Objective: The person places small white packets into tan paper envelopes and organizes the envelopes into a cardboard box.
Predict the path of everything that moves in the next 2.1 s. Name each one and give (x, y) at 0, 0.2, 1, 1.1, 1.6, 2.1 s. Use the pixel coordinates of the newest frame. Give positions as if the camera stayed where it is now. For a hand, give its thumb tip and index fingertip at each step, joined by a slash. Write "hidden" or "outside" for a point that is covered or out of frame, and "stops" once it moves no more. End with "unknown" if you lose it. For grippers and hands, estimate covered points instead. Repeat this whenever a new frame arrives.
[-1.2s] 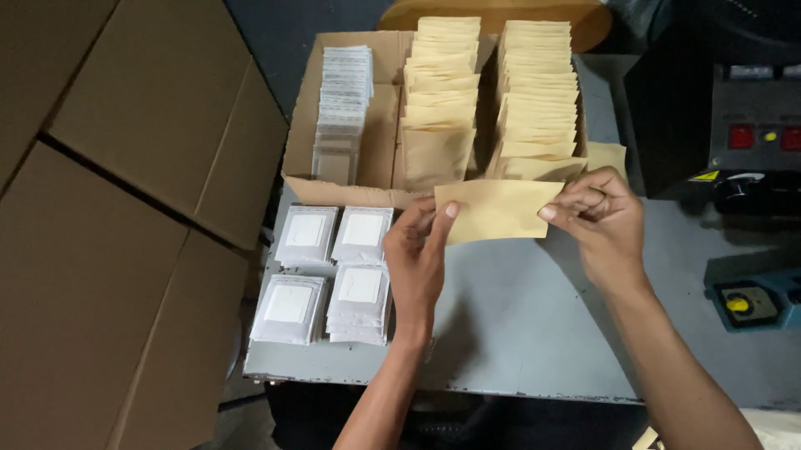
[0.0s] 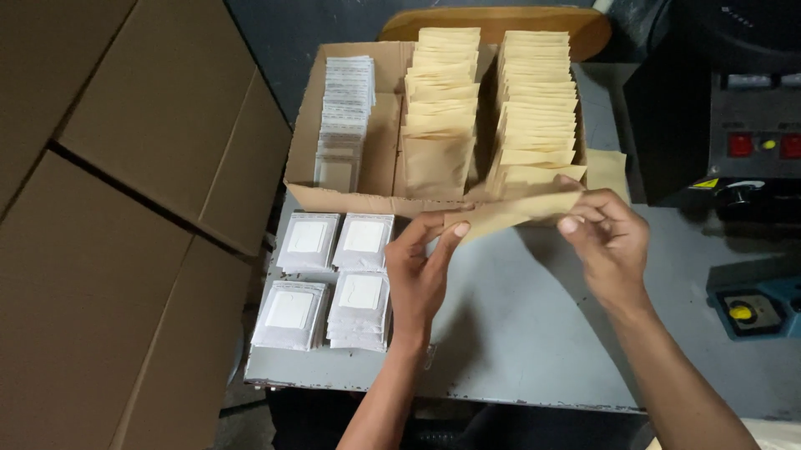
left hand: (462, 226)/(462, 228) (472, 228)/(458, 218) (455, 219)/(462, 208) (462, 224)/(463, 217) (454, 223)/(456, 214) (458, 232)/(443, 206)
right hand: (565, 219)/(567, 215) (566, 209)/(565, 209) (565, 213)/(562, 219) (583, 202)/(574, 199) (576, 209)/(550, 196) (571, 224)/(552, 198)

